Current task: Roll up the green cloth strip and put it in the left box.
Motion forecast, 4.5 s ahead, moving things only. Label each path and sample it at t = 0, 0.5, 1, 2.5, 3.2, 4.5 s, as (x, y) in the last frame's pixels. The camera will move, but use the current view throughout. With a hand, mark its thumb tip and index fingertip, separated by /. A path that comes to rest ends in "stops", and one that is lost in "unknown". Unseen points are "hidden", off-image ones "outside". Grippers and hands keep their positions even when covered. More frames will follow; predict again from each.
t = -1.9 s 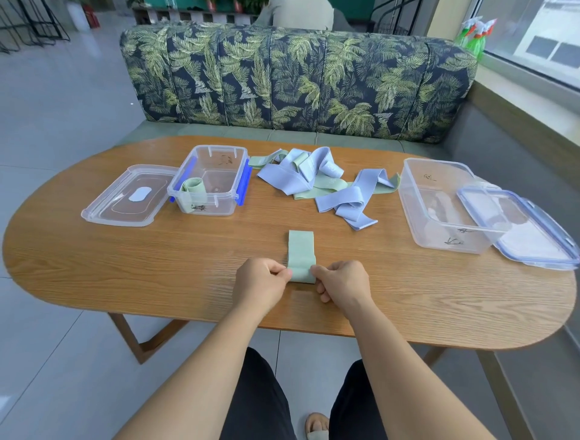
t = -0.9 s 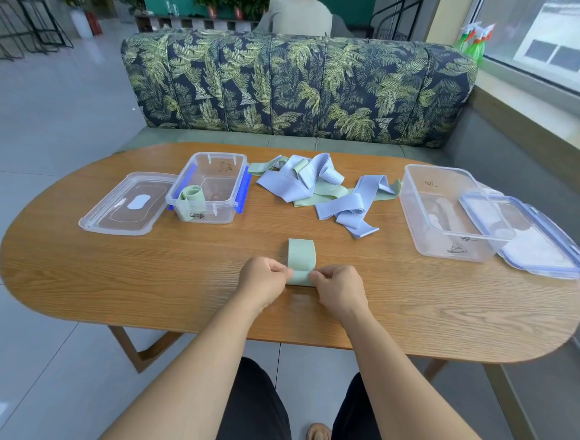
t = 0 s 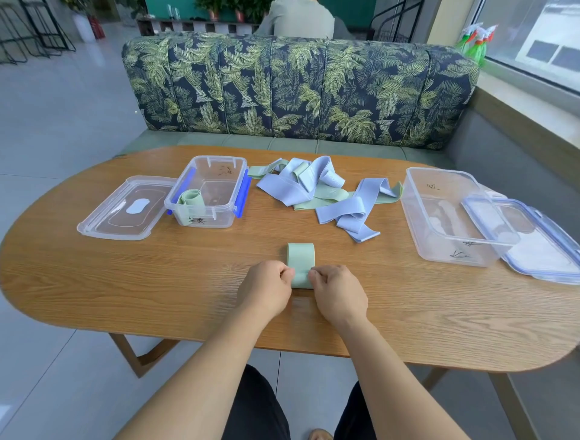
left hand: (285, 269)/(282, 285) (291, 268)/(292, 269) (289, 265)/(294, 268) (289, 260)/(287, 266) (291, 279)/(287, 282) (296, 262)/(293, 253)
right hand: (315, 267)/(310, 268) (312, 267)/(304, 272) (312, 262)/(314, 270) (312, 259)/(316, 275) (314, 270)/(318, 286) (306, 252)/(309, 258)

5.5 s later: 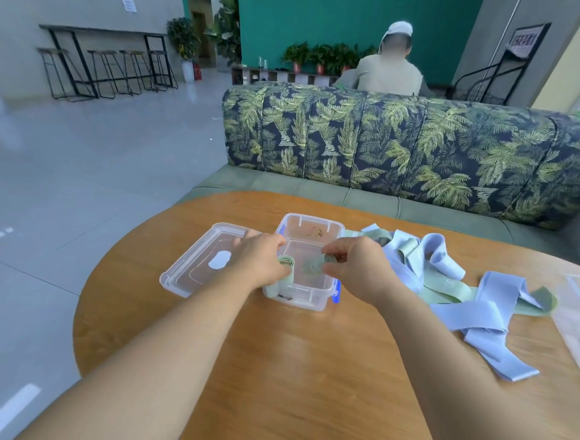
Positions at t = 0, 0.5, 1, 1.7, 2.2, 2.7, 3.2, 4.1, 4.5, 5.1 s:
green cloth strip: (317, 264) (302, 274) hidden hidden (269, 279) (267, 277) (265, 278) (272, 279) stops
green cloth strip: (283, 271) (278, 239) (258, 244) (264, 242) (265, 243) (264, 245) (255, 241) (245, 304) (241, 300) (307, 306)
left hand: (290, 266)/(285, 241) (275, 230)/(276, 227) (251, 232)/(248, 228) (255, 231)/(251, 222) (256, 232)/(252, 223) (255, 233)/(251, 224) (246, 228)/(255, 220) (264, 284)/(272, 282) (258, 278)/(268, 283) (322, 265)/(318, 277)
right hand: (329, 263)/(322, 253) (309, 268)/(299, 260) (271, 271)/(277, 274) (264, 269)/(281, 270) (269, 272)/(283, 275) (269, 273)/(275, 282) (272, 273)/(280, 282) (280, 273)/(286, 277) (283, 268)/(282, 278) (330, 263)/(325, 273)

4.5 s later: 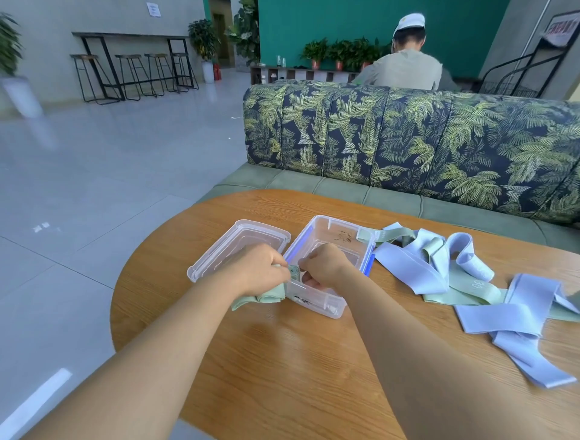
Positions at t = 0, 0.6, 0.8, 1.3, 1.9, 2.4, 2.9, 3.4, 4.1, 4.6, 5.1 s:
green cloth strip: (266, 295) (332, 302) (391, 363) outside (470, 404) (463, 376) (488, 400) outside (479, 439) stops
left hand: (283, 274)/(292, 279) (346, 262)/(343, 274) (410, 316)/(404, 333) outside (456, 376)/(462, 377) (431, 307)/(454, 296) outside outside outside outside outside
right hand: (306, 265)/(304, 275) (356, 261)/(351, 270) (406, 353)/(400, 328) outside (491, 411)/(517, 359) (484, 424)/(491, 388) outside outside outside outside outside

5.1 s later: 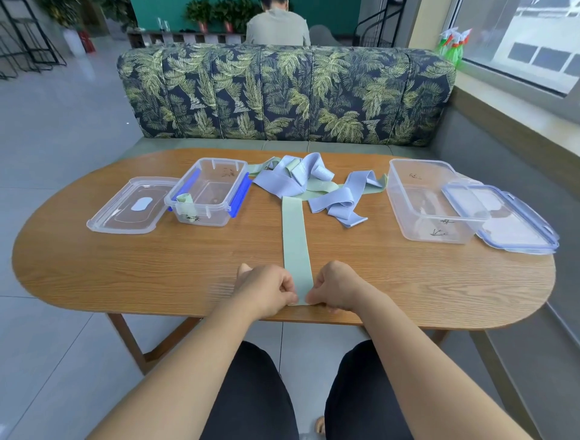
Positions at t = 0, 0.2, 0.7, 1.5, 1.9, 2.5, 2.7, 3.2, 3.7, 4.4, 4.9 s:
left hand: (302, 289)/(294, 293) (303, 289)/(301, 294) (304, 294)/(300, 297) (301, 291)/(300, 299) (301, 287)/(297, 297) (307, 293)/(300, 296) (306, 294)/(300, 295) (299, 306)/(299, 300) (300, 290)/(303, 291) (297, 286)/(298, 284) (298, 287)/(297, 272)
right hand: (312, 300)/(319, 298) (312, 299)/(322, 298) (313, 297)/(316, 296) (317, 297)/(321, 307) (316, 298)/(324, 297) (314, 297)/(309, 295) (310, 298)/(306, 294) (308, 295)/(305, 296) (310, 294)/(306, 289) (313, 284)/(307, 281) (309, 279)/(304, 277)

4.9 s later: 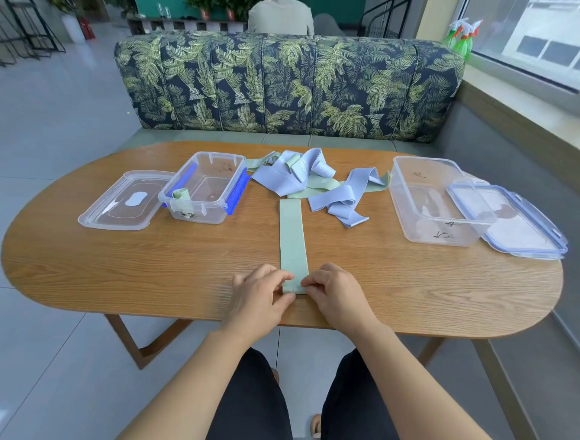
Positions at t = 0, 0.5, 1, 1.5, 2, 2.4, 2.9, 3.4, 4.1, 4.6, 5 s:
green cloth strip: (293, 246) (296, 247) (295, 260) (295, 261) (295, 259) (295, 258) (295, 255) (293, 254) (292, 261) stops
left hand: (295, 289)/(295, 274) (291, 289)/(295, 281) (295, 299)/(299, 292) (293, 300)/(295, 285) (290, 292)/(294, 285) (287, 292)/(292, 285) (288, 279)/(291, 284) (285, 285)/(286, 282) (287, 287)/(283, 281) (285, 266)/(278, 254) (285, 261)/(280, 262)
right hand: (307, 282)/(301, 279) (304, 288)/(302, 280) (308, 298)/(304, 293) (310, 292)/(308, 298) (313, 293)/(308, 292) (311, 287)/(308, 289) (310, 284)/(306, 284) (310, 281)/(306, 287) (311, 286)/(308, 287) (313, 288)/(297, 287) (313, 291)/(297, 289)

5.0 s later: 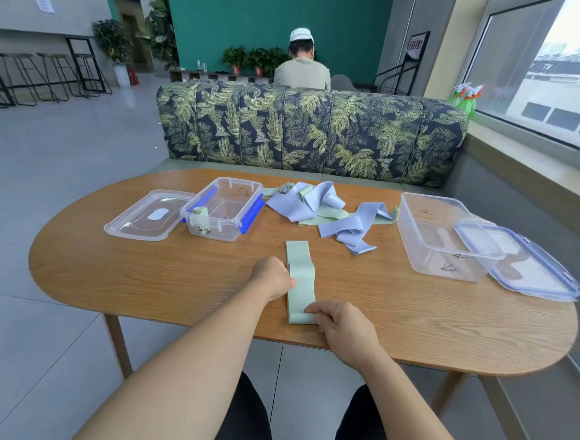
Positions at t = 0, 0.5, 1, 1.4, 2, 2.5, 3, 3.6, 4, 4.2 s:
left hand: (293, 280)/(287, 280) (292, 282)/(285, 264) (287, 279)/(300, 260) (289, 279)/(303, 261) (306, 284)/(314, 264) (299, 262)/(304, 247) (299, 323)/(300, 315) (294, 307)/(298, 305) (300, 308)/(303, 309) (300, 307)/(301, 310)
right hand: (318, 310)/(303, 307) (315, 312)/(299, 309) (315, 313)/(299, 311) (315, 313)/(299, 311) (315, 312)/(299, 309) (316, 312)/(299, 309) (315, 314)/(298, 316) (316, 312)/(315, 318) (325, 317)/(325, 331) (324, 314)/(326, 328)

